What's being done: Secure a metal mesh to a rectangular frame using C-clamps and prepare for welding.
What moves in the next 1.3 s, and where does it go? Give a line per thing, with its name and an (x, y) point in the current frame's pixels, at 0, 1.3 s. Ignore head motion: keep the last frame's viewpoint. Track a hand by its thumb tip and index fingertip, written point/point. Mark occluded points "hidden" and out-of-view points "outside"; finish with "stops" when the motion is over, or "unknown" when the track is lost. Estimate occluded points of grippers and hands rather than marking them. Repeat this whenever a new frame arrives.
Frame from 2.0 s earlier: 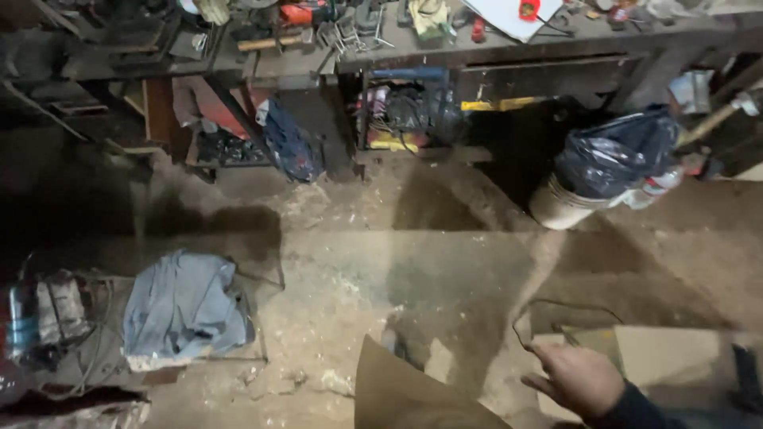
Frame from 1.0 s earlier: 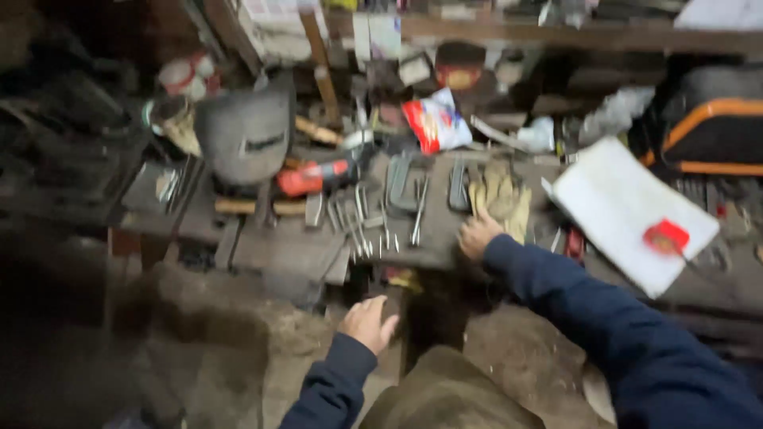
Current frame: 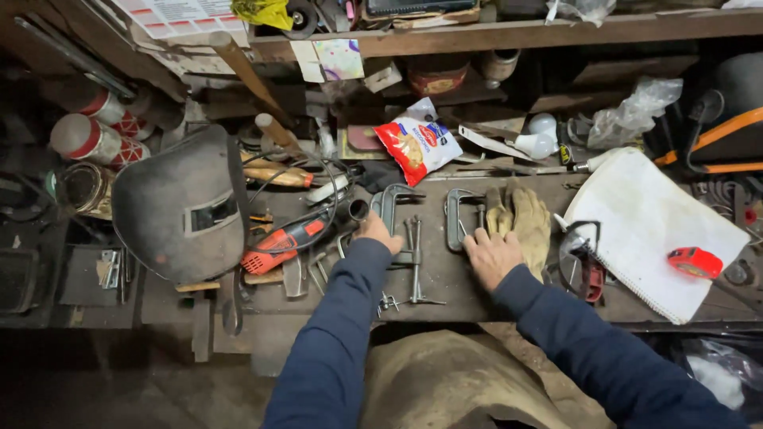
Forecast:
smaller dark C-clamp: (455, 220) (474, 210)
left hand: (391, 237)/(374, 220) (399, 219)/(374, 205)

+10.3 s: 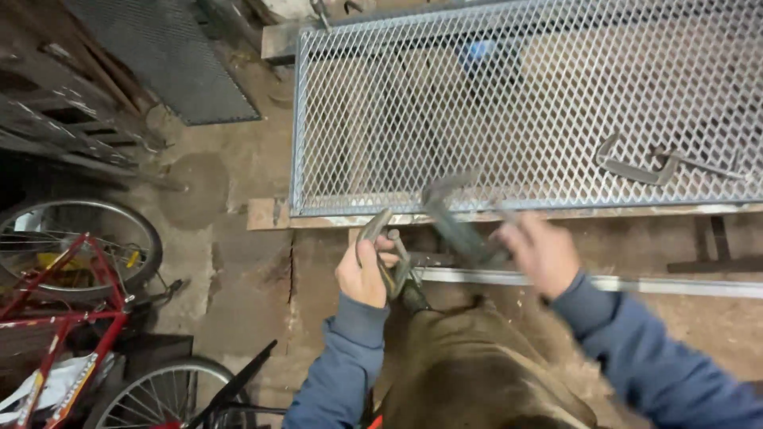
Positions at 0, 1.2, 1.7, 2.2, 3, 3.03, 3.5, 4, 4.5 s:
large grey-green C-clamp: (384, 253) (325, 287) (372, 252) (414, 219) (321, 286) (319, 289) (312, 301) (337, 264) (326, 249)
large grey C-clamp: (459, 229) (499, 175) stops
left hand: (365, 245)/(385, 244) (255, 274)/(282, 265) unknown
right hand: (505, 231)/(508, 232) (454, 251)/(443, 277) unknown

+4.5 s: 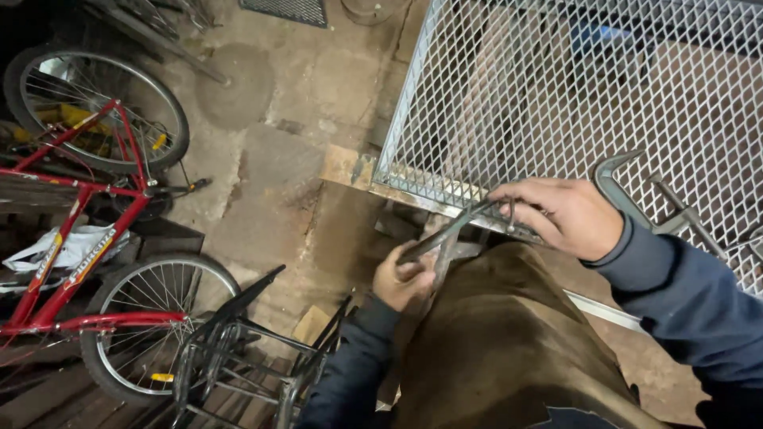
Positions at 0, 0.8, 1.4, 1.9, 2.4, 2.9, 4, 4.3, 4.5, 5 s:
large grey-green C-clamp: (432, 242) (409, 193) (411, 187) stops
left hand: (418, 267)/(413, 246) (407, 214)/(398, 207) (407, 207)/(401, 199) (412, 190)/(405, 194) (394, 195)/(404, 202) stops
right hand: (504, 215)/(491, 199) (467, 155)/(460, 139) (448, 101)/(466, 113) (419, 123)/(411, 109) (442, 203)/(466, 164) (461, 171)/(451, 145) (460, 187)/(474, 169) (448, 210)/(436, 178) (470, 201)/(473, 176) (463, 213)/(471, 195)

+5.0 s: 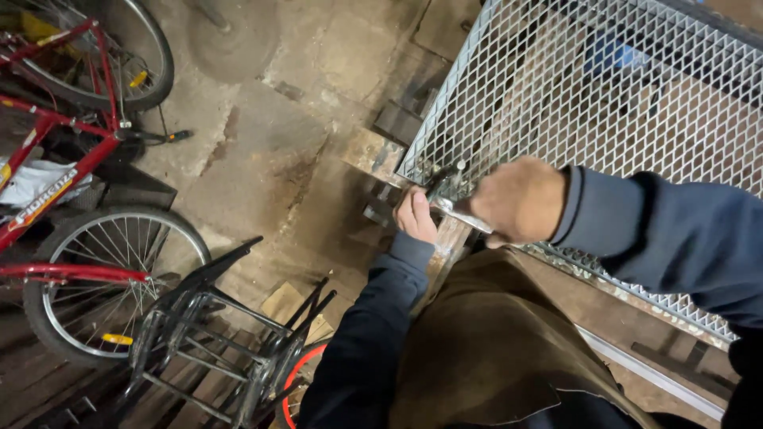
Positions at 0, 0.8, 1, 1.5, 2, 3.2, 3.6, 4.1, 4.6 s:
large grey-green C-clamp: (439, 181) (423, 193) (427, 197) (418, 193) (430, 174) (521, 157) (579, 197) (579, 197) hidden
large grey C-clamp: (658, 259) (658, 259) (658, 259) (658, 259) (658, 259) (658, 259) (661, 241) (562, 188) (575, 311)
left hand: (420, 193)/(427, 197) (431, 197)/(429, 191) (441, 198)/(435, 194) (440, 196)/(432, 198) (445, 189)/(440, 191) (440, 196)/(439, 189) (433, 231)/(413, 219) (472, 273)/(463, 271) (535, 283)/(540, 261)
right hand: (504, 226)/(515, 208) (474, 180)/(444, 170) (471, 162)/(423, 157) (466, 180)/(503, 169) (444, 189)/(440, 196) (459, 227)/(476, 167) (663, 276)/(733, 244) (580, 229)/(615, 198) (668, 372)/(665, 361)

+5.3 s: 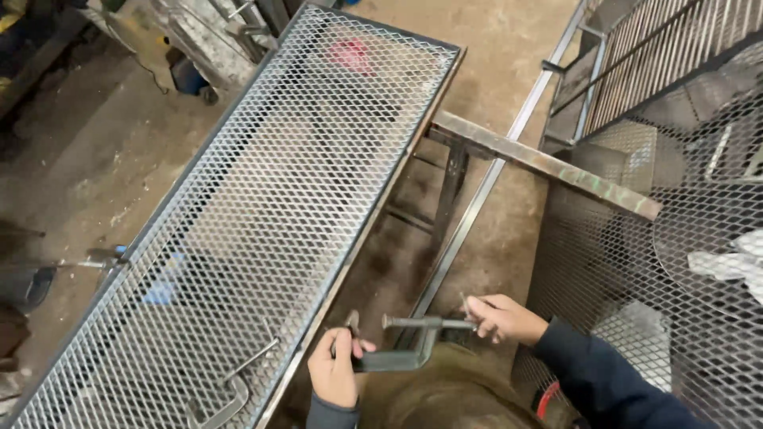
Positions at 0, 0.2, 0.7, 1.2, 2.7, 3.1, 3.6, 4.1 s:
large grey C-clamp: (393, 356) (408, 288) (390, 134) (434, 75) (452, 40) (449, 40) (447, 36) (446, 49)
left hand: (343, 334)/(355, 339) (344, 270)/(361, 277) (337, 131)/(355, 141) (374, 83)/(391, 92) (466, 111)/(476, 106) (458, 115)/(471, 115) (458, 108)/(468, 109) (458, 107)/(468, 109)
right hand: (472, 299)/(467, 310) (523, 260)/(489, 268) (552, 129)/(486, 157) (579, 44)/(514, 97) (399, 7)/(407, 10) (422, 4)/(423, 2) (447, 4)/outside (465, 27)/(486, 14)

